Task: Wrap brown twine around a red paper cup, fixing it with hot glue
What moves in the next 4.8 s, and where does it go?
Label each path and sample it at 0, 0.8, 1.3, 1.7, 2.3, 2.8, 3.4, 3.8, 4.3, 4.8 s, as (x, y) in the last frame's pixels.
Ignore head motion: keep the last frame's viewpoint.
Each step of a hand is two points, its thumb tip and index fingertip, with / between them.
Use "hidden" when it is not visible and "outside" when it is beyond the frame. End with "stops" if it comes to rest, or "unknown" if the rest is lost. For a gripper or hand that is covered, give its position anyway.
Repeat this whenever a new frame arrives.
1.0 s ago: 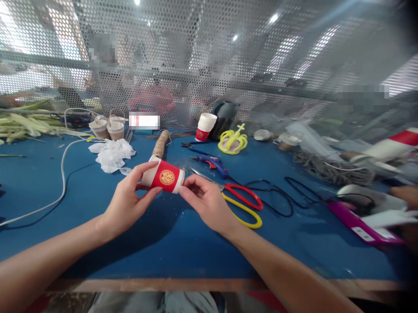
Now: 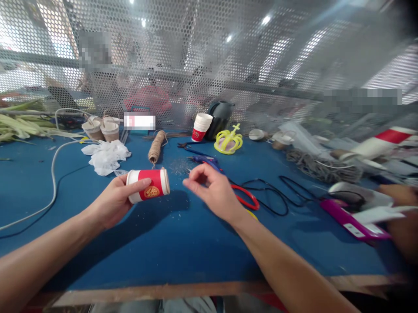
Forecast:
red and white paper cup: (148, 184) (146, 175) stops
blue hot glue gun: (209, 162) (214, 150) (209, 175) (209, 177) (210, 180) stops
left hand: (153, 180)/(152, 180) (146, 171)/(147, 172) (148, 171)/(149, 171) (147, 170)/(149, 170) (146, 170)/(146, 168) stops
right hand: (184, 179)/(192, 181) (208, 162)/(209, 164) (200, 189)/(197, 192) (197, 191)/(197, 195) (197, 193)/(203, 202) (199, 191)/(207, 205) (199, 192)/(204, 204) stops

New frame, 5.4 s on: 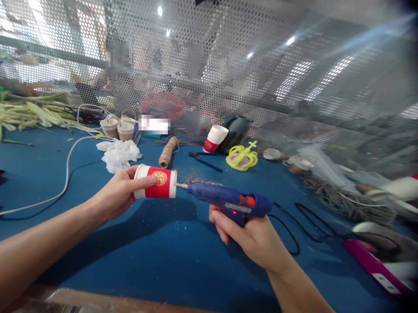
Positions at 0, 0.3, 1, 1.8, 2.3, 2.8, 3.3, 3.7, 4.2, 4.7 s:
red and white paper cup: (156, 182) (157, 183) (156, 182) (157, 184) (158, 184) (157, 184) (157, 183) (156, 183) (166, 188) (177, 195)
blue hot glue gun: (232, 200) (229, 201) (226, 205) (228, 205) (229, 205) (232, 199) (230, 199) (243, 182) (227, 175) (226, 183)
left hand: (159, 177)/(159, 175) (160, 176)/(161, 176) (160, 177)/(159, 176) (159, 178)/(159, 176) (159, 178)/(159, 176) (161, 183)/(158, 176) (161, 182)/(158, 175) (153, 167)/(155, 172) (165, 186)/(166, 182) (180, 209)/(184, 192)
right hand: (213, 211)/(213, 222) (213, 211)/(212, 223) (211, 215)/(214, 225) (213, 215)/(212, 225) (212, 217)/(210, 224) (215, 211)/(210, 220) (214, 211)/(211, 219) (229, 194)/(220, 196) (218, 175)/(222, 184) (210, 174)/(205, 184)

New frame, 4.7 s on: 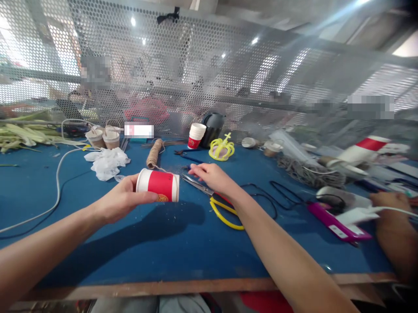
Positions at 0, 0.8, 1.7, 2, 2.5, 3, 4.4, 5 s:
red and white paper cup: (159, 185) (153, 196) (153, 199) (154, 198) (154, 197) (152, 204) (144, 191) (140, 187)
brown twine: (155, 154) (168, 169) (168, 172) (167, 175) (160, 180) (156, 183) (149, 177) (149, 174)
left hand: (161, 196)/(165, 182) (155, 194)/(158, 195) (155, 195)/(155, 198) (155, 197)/(157, 201) (156, 203)/(158, 201) (162, 197)/(161, 205) (149, 179)/(149, 184) (145, 176)/(146, 180)
right hand: (191, 166)/(189, 176) (174, 181)/(172, 180) (169, 186)/(170, 187) (169, 188)/(171, 189) (167, 191)/(165, 189) (159, 203)/(152, 195) (204, 176)/(206, 176) (189, 184)/(187, 185)

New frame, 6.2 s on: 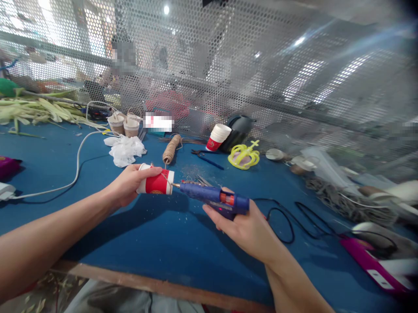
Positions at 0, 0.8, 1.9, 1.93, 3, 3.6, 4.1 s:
blue hot glue gun: (217, 198) (218, 199) (222, 197) (221, 198) (225, 195) stops
right hand: (205, 206)/(209, 206) (205, 207)/(213, 210) (208, 206)/(212, 211) (207, 207)/(213, 212) (210, 204)/(221, 221) (210, 208)/(221, 222) (212, 208)/(215, 217)

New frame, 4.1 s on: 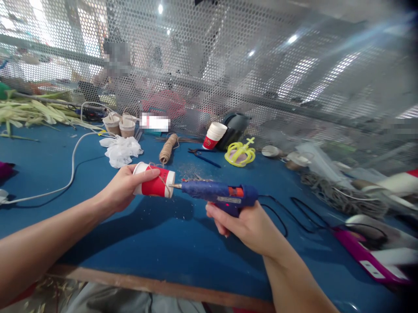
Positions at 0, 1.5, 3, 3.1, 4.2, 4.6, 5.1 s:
blue hot glue gun: (223, 194) (222, 184) (224, 185) (224, 184) (222, 186) (219, 192) (221, 190)
right hand: (207, 206)/(211, 215) (210, 197)/(213, 210) (211, 197)/(220, 212) (210, 197)/(220, 212) (208, 200)/(209, 210) (206, 205)/(206, 215) (206, 202)/(207, 212)

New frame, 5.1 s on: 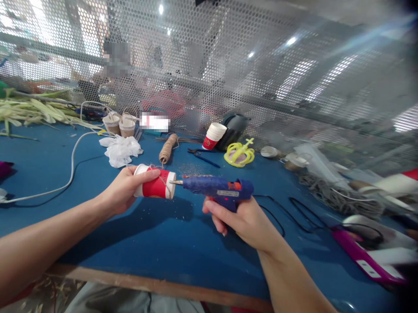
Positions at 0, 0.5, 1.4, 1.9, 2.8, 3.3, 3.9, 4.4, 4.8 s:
red and white paper cup: (155, 183) (154, 184) (156, 183) (156, 183) (164, 194) stops
blue hot glue gun: (221, 190) (220, 193) (223, 185) (231, 167) (236, 180) stops
brown twine: (161, 169) (161, 169) (159, 167) (160, 165) (165, 169) (183, 161) stops
left hand: (161, 171)/(162, 176) (162, 171)/(162, 178) (163, 176)/(162, 179) (162, 179)/(160, 182) (172, 204)/(169, 210) (167, 182)/(165, 188) (172, 191)/(168, 193) stops
right hand: (206, 202)/(207, 212) (207, 206)/(209, 214) (209, 196)/(212, 209) (224, 172)/(225, 177) (165, 180)/(155, 184) (186, 174)/(183, 171) (181, 176)/(179, 173) (179, 177)/(178, 176) (179, 180)/(177, 177)

